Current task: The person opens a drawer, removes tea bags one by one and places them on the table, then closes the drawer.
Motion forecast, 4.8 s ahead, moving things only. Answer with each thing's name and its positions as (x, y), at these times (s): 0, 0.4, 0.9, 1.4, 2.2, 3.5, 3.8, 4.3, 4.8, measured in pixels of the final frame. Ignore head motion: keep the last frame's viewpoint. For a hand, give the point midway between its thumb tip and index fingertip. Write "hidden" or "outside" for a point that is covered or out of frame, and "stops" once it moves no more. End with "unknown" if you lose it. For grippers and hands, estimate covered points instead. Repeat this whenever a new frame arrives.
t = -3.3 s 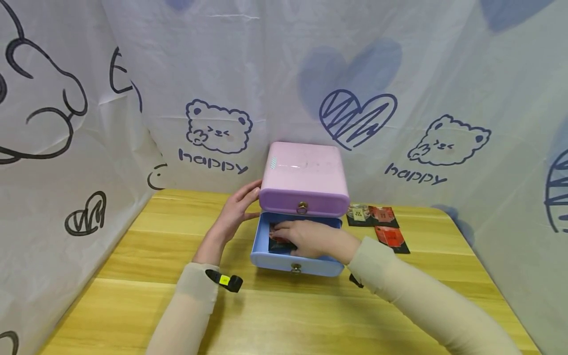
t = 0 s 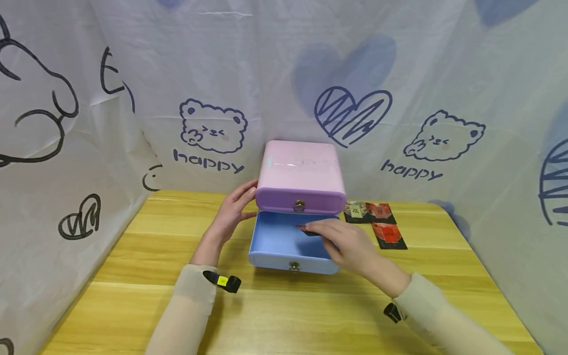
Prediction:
black tea bag with pink label: (311, 231) (321, 228) (339, 229) (355, 230) (360, 236) (358, 241) (358, 241) stops
right hand: (311, 229) (323, 228) (338, 228) (354, 230) (358, 234) (353, 241) stops

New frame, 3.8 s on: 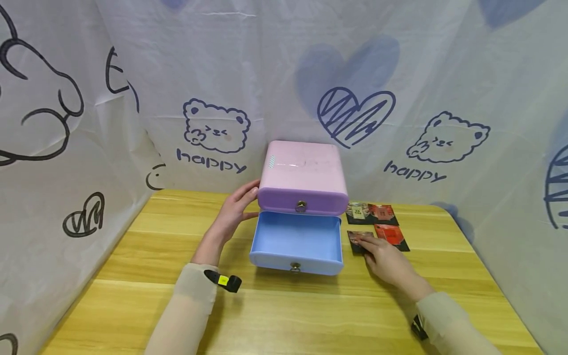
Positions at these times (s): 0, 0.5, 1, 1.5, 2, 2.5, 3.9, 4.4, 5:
right hand: (356, 243) (355, 242) (356, 239) (357, 238) (356, 238) (360, 231) (326, 251) (303, 272) (290, 280)

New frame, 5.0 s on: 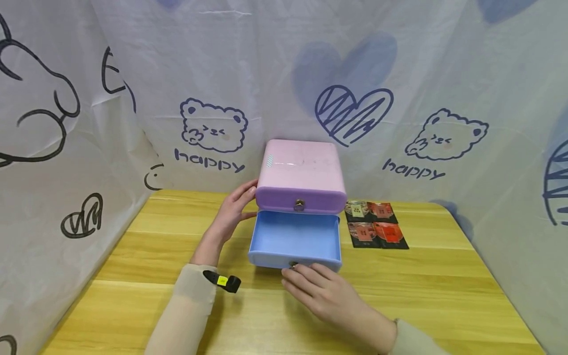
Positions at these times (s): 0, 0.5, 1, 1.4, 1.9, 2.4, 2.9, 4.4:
blue plastic drawer: (295, 251) (295, 251) (295, 251) (295, 252) (296, 252) (296, 251) (298, 245) (300, 227)
right hand: (288, 279) (289, 273) (289, 274) (290, 276) (290, 270) (290, 268) (291, 261) (294, 236)

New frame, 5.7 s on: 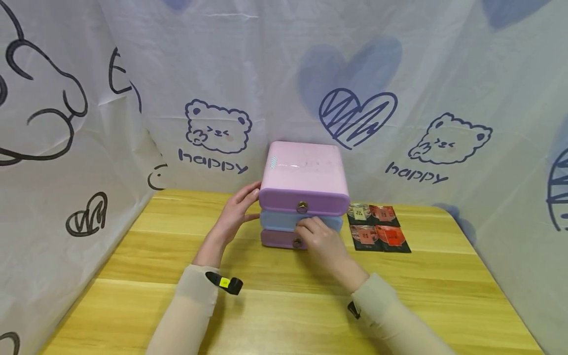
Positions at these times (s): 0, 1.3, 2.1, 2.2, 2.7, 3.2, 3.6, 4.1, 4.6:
right hand: (295, 229) (291, 242) (291, 248) (291, 248) (294, 245) (293, 243) (293, 244) (292, 248) (291, 257)

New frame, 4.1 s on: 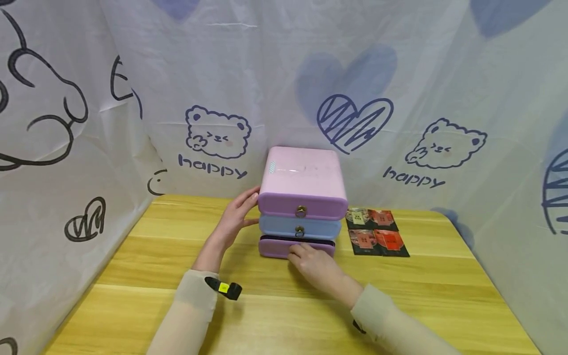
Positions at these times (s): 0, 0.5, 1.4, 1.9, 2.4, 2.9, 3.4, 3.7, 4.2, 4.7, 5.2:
purple plastic drawer: (296, 248) (296, 254) (297, 258) (296, 264) (295, 270) stops
right hand: (291, 252) (290, 261) (290, 270) (289, 279) (288, 289) (288, 295) (286, 296) (289, 285) (304, 253) (303, 255) (300, 260)

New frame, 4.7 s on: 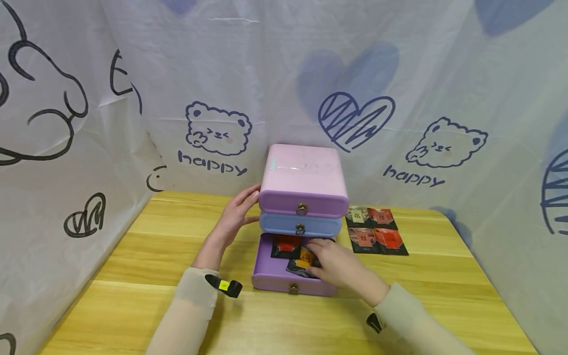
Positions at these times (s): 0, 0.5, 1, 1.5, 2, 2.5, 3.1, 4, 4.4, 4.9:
black tea bag with yellow label: (303, 262) (301, 264) (302, 265) (303, 265) (305, 261) (307, 256) (309, 259) (319, 262) (330, 261) (352, 259)
right hand: (303, 253) (299, 258) (300, 260) (302, 260) (304, 256) (304, 253) (307, 254) (321, 258) (333, 257) (354, 259)

